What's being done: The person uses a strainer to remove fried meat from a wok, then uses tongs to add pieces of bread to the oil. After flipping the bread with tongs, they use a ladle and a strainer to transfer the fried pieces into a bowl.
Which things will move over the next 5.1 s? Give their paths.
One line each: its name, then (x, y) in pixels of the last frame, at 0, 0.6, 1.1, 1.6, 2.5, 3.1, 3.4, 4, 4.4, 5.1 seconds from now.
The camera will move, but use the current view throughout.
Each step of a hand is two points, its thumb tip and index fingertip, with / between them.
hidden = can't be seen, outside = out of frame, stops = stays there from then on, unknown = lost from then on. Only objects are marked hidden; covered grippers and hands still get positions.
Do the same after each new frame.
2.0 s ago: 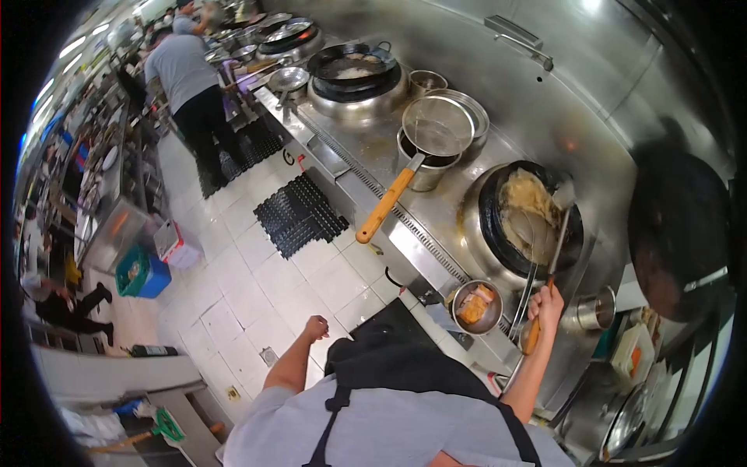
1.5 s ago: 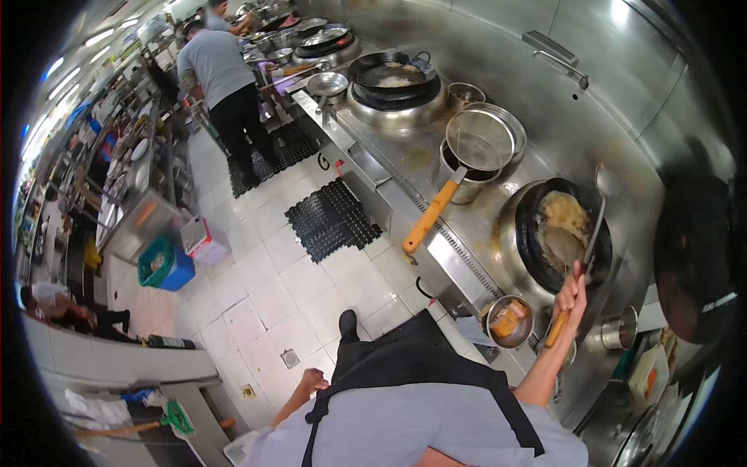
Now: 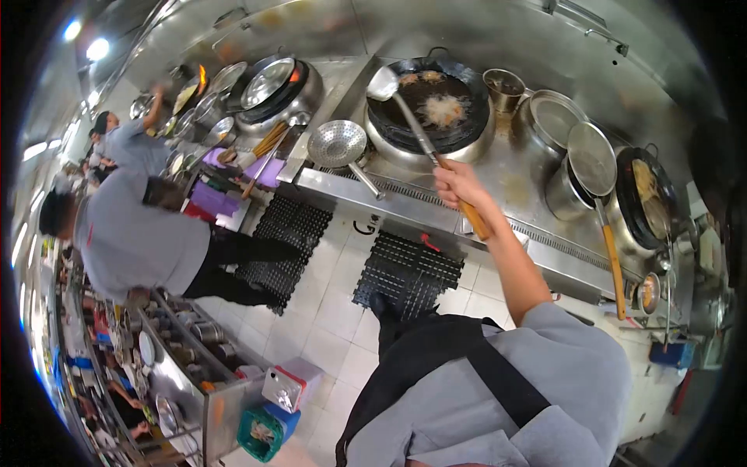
metal wok spatula with wooden handle: (423, 140) (403, 122) (371, 109) (394, 114) (696, 328) (649, 279) (631, 260) (657, 273) stops
mesh skimmer with metal handle: (668, 248) (668, 248) (668, 248) (668, 248) (668, 248) (668, 248) (668, 248) (681, 245) (685, 234) (698, 238)
reddish-brown fried meat chunks: (440, 107) (423, 105) (405, 103) (407, 96) (454, 101) stops
left hand: (372, 374)/(373, 373) (372, 203)/(375, 187) (327, 212)/(329, 197) (324, 194)/(322, 181) (606, 335)/(611, 333) (666, 328)/(668, 326) (663, 322)/(663, 317) (659, 332)/(658, 325) (642, 340)/(640, 333) (611, 333)/(608, 328)
right hand: (436, 173)/(438, 173) (448, 158)/(449, 163) (422, 178)/(427, 177) (430, 186)/(436, 169) (653, 353)/(656, 337) (620, 329)/(628, 313) (606, 296)/(614, 280) (689, 274)/(689, 262) (700, 261)/(696, 252) (695, 281)/(696, 269)

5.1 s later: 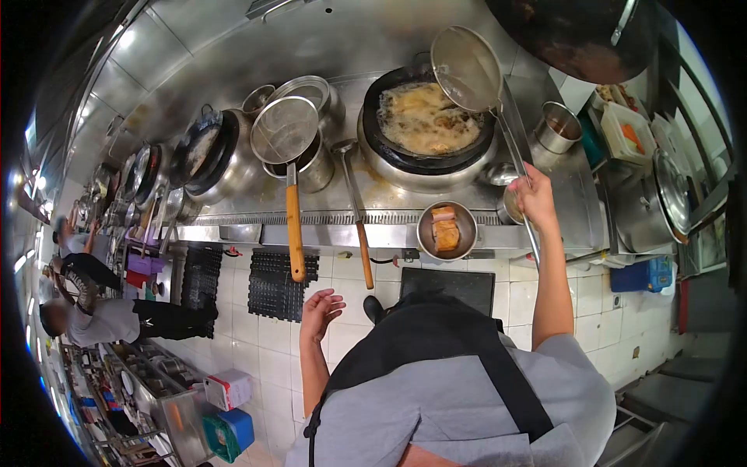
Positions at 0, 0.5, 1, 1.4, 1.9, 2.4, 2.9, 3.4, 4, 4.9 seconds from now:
mesh strainer with wooden handle: (292, 176) (292, 176) (292, 176) (299, 177) (319, 157) (393, 140) (370, 145) (299, 162) (287, 179) (287, 181)
mesh skimmer with metal handle: (500, 117) (505, 121) (487, 116) (453, 128) (454, 135) (471, 106) (502, 102) (508, 124) (451, 145) (456, 130)
pale golden fried meat pieces: hidden hidden hidden (408, 101) (408, 101) (407, 84) (379, 100) (301, 119) (284, 139) (284, 140)
large golden fried fillet: (430, 131) (430, 131) (430, 131) (430, 131) (430, 131) (430, 131) (430, 131) (430, 131) (394, 122) (413, 141)
left hand: (329, 297)/(332, 292) (304, 287)/(311, 287) (283, 255)/(298, 252) (307, 252)/(307, 250) (335, 243)/(333, 234) (377, 217)/(380, 207) (355, 228)/(359, 219) (292, 244)/(294, 237) (276, 251)/(286, 249) (351, 340)/(353, 340)
right hand: (520, 183)/(515, 164) (519, 184)/(519, 166) (510, 141)/(505, 137) (476, 145)/(477, 151) (478, 152)/(476, 156) (499, 158)/(491, 143) (522, 161)/(518, 142) (525, 157)/(522, 144) (478, 171)/(479, 175) (491, 177)/(483, 160)

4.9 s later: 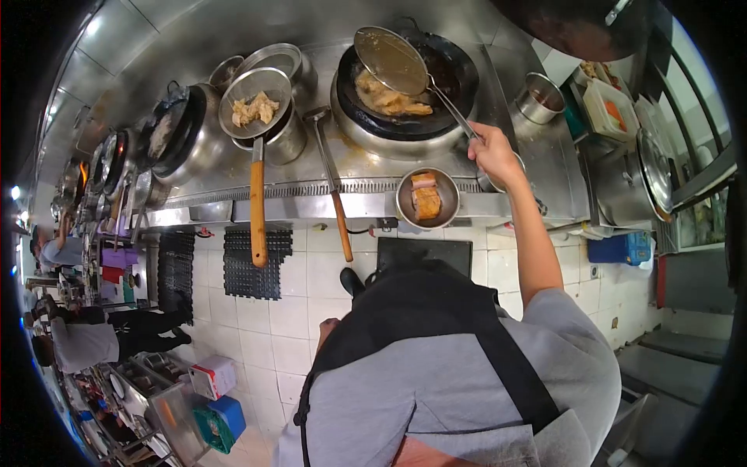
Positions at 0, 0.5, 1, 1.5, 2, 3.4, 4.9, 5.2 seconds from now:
mesh strainer with wooden handle: (258, 151) (258, 151) (258, 151) (258, 151) (258, 151) (266, 154) (279, 134) (279, 134)
mesh skimmer with metal handle: (439, 95) (439, 96) (448, 107) stops
small steel bowl: (427, 198) (427, 198) (427, 198) (424, 196) (386, 178) (241, 252) (199, 331) (184, 368)
orange-brown bread-like slab: (426, 196) (426, 196) (424, 205) (420, 203) (390, 132) hidden hidden hidden
pale golden fried meat pieces: (254, 110) (254, 110) (254, 110) (254, 110) (254, 110) (248, 122) (226, 308) (206, 345)
left hand: (332, 316)/(334, 315) (336, 315)/(339, 318) (372, 258)/(375, 255) (414, 220)/(415, 222) (370, 206)/(375, 204) (249, 272)/(250, 269) (209, 347)/(212, 343) (197, 379)/(198, 382)
right hand: (477, 143)/(468, 125) (481, 137)/(472, 121) (437, 214)/(419, 179) (421, 220)/(407, 183) (393, 146)/(380, 95) (278, 200)/(283, 198) (197, 335)/(190, 326) (181, 370)/(173, 366)

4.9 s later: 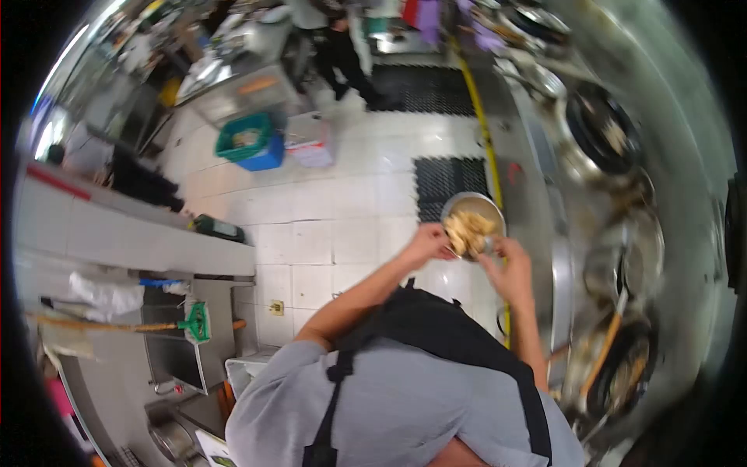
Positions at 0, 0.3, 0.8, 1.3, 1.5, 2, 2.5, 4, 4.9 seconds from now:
small steel bowl: (473, 225) (396, 177) (323, 89) (279, 39) (266, 28) hidden hidden hidden hidden
pale golden fried meat pieces: (469, 231) (413, 193) (333, 110) (291, 55) (274, 39) hidden hidden hidden hidden
left hand: (450, 237)/(453, 239) (385, 197)/(380, 198) (317, 115)/(318, 117) (280, 56)/(281, 55) (270, 39)/(270, 39) (315, 84)/(315, 87) (357, 136)/(355, 138) (507, 263)/(502, 260) (514, 400)/(522, 385)
right hand: (497, 256)/(506, 244) (410, 186)/(411, 169) (326, 100)/(325, 90) (397, 116)/(403, 115) (396, 154)/(403, 158) (364, 167)/(367, 174) (384, 214)/(379, 221) (401, 355)/(401, 355) (461, 425)/(460, 422)

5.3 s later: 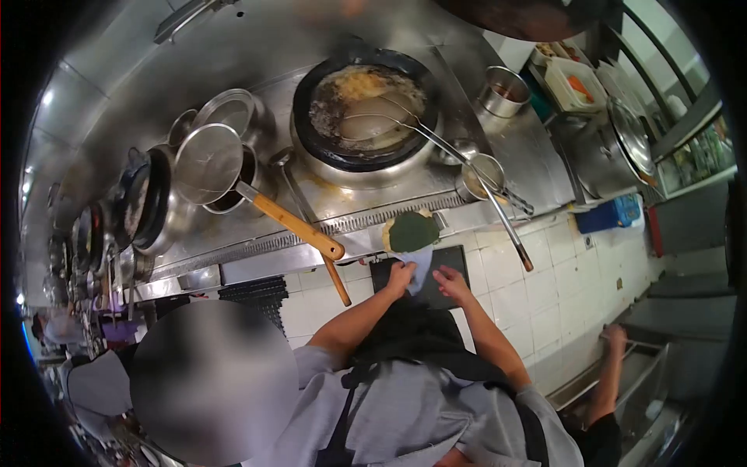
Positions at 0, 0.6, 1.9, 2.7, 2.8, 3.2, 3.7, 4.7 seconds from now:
mesh strainer with wooden handle: (247, 191) (247, 191) (170, 184) (139, 197) (135, 211) (124, 228) (122, 225) (196, 225)
reddish-brown fried meat chunks: (135, 205) (135, 205) (135, 205) (129, 220) (125, 225) (111, 226) (107, 216) (165, 189)
left hand: (413, 263)/(415, 267) (398, 318)/(396, 312) (314, 414)/(315, 415) (247, 389)/(250, 391) (227, 380)/(231, 382) (179, 355)/(181, 354) (196, 365)/(199, 364) (195, 337)/(198, 335)
right hand: (434, 274)/(439, 270) (469, 242)/(463, 238) (183, 234)/(188, 234) (130, 223)/(133, 218) (124, 236)/(128, 231) (117, 255)/(119, 252) (116, 250)/(118, 249) (180, 289)/(188, 280)

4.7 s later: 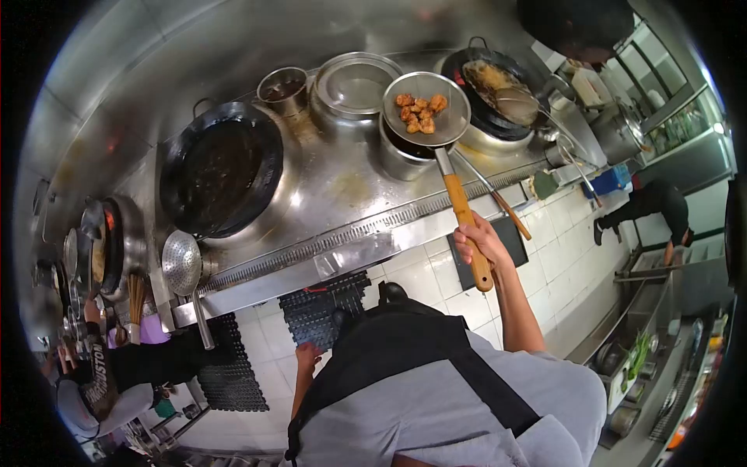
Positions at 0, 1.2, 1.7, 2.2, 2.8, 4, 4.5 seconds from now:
mesh strainer with wooden handle: (445, 161) (453, 167) (453, 167) (453, 167) hidden (451, 167) (458, 221)
reddish-brown fried meat chunks: (420, 112) (420, 121) (420, 121) (420, 121) hidden (422, 121) (400, 155)
large steel mixing bowl: outside outside outside outside outside (316, 368) (375, 251)
left hand: (313, 343)/(313, 341) (362, 381)/(363, 379) (357, 379)/(354, 376) (331, 413)/(331, 413) outside (323, 410)/(314, 398) (360, 276)/(352, 269)
right hand: (460, 228)/(456, 220) (431, 128)/(425, 113) (463, 90)/(465, 70) (515, 215)/(502, 214) (363, 388)/(366, 380) (479, 225)/(473, 230) (497, 317)/(490, 293)

